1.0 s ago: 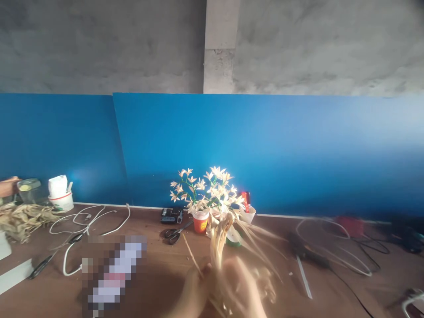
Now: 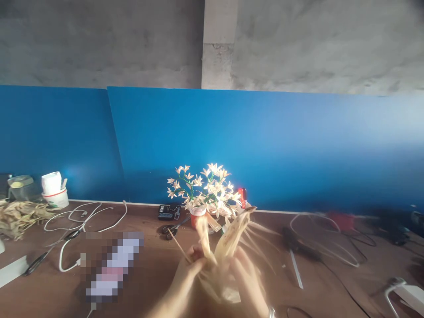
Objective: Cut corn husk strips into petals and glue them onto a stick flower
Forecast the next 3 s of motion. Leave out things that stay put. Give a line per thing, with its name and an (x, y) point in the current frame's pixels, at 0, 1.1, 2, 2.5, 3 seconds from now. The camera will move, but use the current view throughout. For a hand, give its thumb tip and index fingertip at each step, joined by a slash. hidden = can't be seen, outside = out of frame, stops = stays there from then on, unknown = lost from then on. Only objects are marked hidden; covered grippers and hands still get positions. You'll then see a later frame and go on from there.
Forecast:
dried corn husk bundle with stalk: (216, 263) (222, 264) (179, 241) (167, 242) (188, 260)
left hand: (211, 261)/(211, 256) (223, 269)/(221, 270) (180, 233)/(177, 235) (174, 241)/(181, 245) (197, 267)/(196, 249)

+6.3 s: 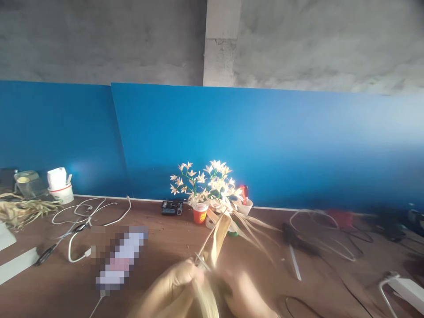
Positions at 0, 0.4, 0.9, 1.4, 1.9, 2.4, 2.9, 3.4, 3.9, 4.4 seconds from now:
dried corn husk bundle with stalk: (199, 283) (174, 265) (163, 237) (165, 231) stops
single corn husk leaf: hidden (212, 247) (212, 247) (216, 241) (221, 240) (235, 242) (238, 254) (223, 247) (222, 245) (212, 243)
black-handled scissors: (209, 271) (226, 258) (230, 248) (231, 246) (230, 250) (237, 249) (245, 248) (237, 258) (242, 244) (236, 262)
left hand: (206, 282)/(204, 270) (185, 242)/(184, 242) (180, 218)/(174, 221) (212, 246)/(208, 253) (221, 246)/(211, 248) (220, 247)/(222, 255) (226, 252)/(223, 264) (228, 258)/(228, 256) (222, 251)/(215, 244) (223, 249)/(224, 257)
right hand: (227, 288)/(216, 285) (233, 270)/(227, 268) (235, 263)/(229, 257) (236, 263)/(229, 256) (237, 264)/(229, 257) (233, 256)/(231, 254) (235, 258)/(240, 254) (230, 269)/(233, 262) (235, 256)/(238, 254) (233, 275)/(229, 259)

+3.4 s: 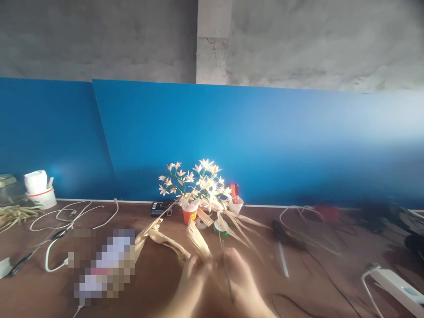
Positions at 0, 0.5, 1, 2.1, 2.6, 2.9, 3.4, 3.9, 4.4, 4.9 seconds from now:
single corn husk leaf: (202, 249) (202, 247) (191, 246) (194, 249) (197, 249) (179, 243) stops
black-handled scissors: (224, 259) (230, 244) (222, 262) (227, 253) (227, 253) (217, 263) (210, 273) (209, 271) (211, 273) (211, 276)
left hand: (215, 259)/(216, 257) (209, 252)/(203, 245) (209, 250)/(211, 258) (216, 261)/(216, 264) (215, 259)/(213, 266) (198, 241)/(195, 246) (198, 241)/(197, 247) (197, 239)/(196, 246) (195, 236)/(195, 244) (194, 236)/(196, 241)
right hand: (216, 270)/(220, 263) (221, 256)/(225, 254) (219, 277)/(216, 260) (215, 263)/(219, 262) (213, 267)/(222, 260) (211, 276)/(211, 276) (206, 287)/(201, 290) (205, 284)/(205, 288) (207, 287)/(207, 293) (206, 291)/(209, 298)

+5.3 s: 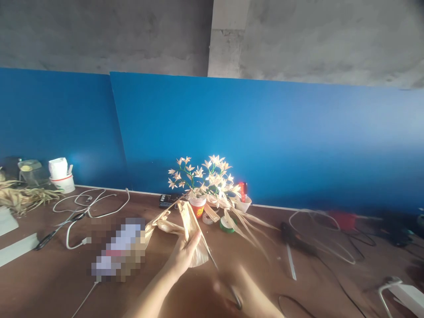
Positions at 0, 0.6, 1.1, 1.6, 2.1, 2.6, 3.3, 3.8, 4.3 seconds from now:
left hand: (201, 231)/(203, 237) (201, 232)/(204, 237) (203, 231)/(205, 237) (199, 229)/(200, 241) (199, 231)/(200, 243) (199, 230)/(196, 247) (198, 230)/(197, 248) (198, 231)/(195, 251) (194, 231)/(194, 236)
right hand: (214, 284)/(219, 297) (216, 286)/(219, 297) (215, 287)/(223, 297) (215, 299)/(216, 300) (219, 299)/(217, 301) (216, 293)/(219, 299) (213, 292)/(217, 298) (213, 289)/(218, 296) (214, 286)/(215, 293)

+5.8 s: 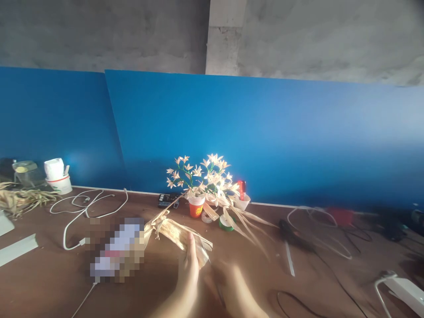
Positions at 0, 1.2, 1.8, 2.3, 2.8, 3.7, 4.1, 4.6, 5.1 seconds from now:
single corn husk leaf: (185, 239) (194, 233) (194, 232) (181, 230) (182, 230) (194, 241) (194, 241) (186, 232) (199, 242)
black-handled scissors: (214, 276) (220, 270) (220, 270) (213, 270) (214, 271) (219, 278) (218, 278) (214, 269) (230, 257)
left hand: (191, 234)/(199, 241) (204, 231)/(204, 239) (203, 232)/(204, 235) (190, 225)/(189, 229) (192, 225)/(192, 230) (202, 236)/(205, 238) (202, 235)/(205, 239) (194, 225)/(198, 229) (209, 238)/(213, 248)
right hand: (210, 269)/(211, 283) (220, 284)/(224, 301) (216, 288)/(220, 295) (211, 288)/(212, 298) (213, 294)/(214, 296) (212, 277)/(215, 288) (210, 271)/(212, 283) (207, 284)/(210, 291) (216, 254)/(222, 256)

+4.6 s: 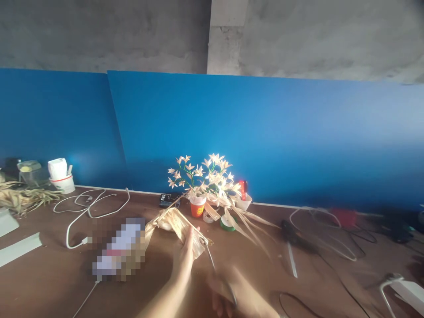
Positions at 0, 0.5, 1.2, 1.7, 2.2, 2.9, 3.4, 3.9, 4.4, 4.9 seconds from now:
single corn husk leaf: (187, 231) (200, 241) (191, 230) (191, 235) (189, 236) (190, 236) (191, 234) (192, 232) stops
black-handled scissors: (215, 269) (231, 257) (223, 256) (216, 266) (215, 264) (216, 265) (216, 268) (217, 270) stops
left hand: (195, 225)/(199, 229) (210, 238)/(215, 248) (198, 227)/(198, 229) (201, 234)/(199, 234) (197, 232)/(197, 233) (198, 229)/(199, 232) (199, 227)/(198, 229) (201, 227)/(201, 229) (203, 228)/(202, 230) (204, 229)/(203, 231)
right hand: (208, 284)/(212, 291) (217, 254)/(223, 256) (216, 263)/(216, 269) (211, 272)/(205, 282) (212, 269)/(210, 281) (205, 272)/(214, 282) (206, 276)/(210, 288) (208, 278)/(213, 291) (212, 282)/(214, 293) (210, 285)/(220, 296)

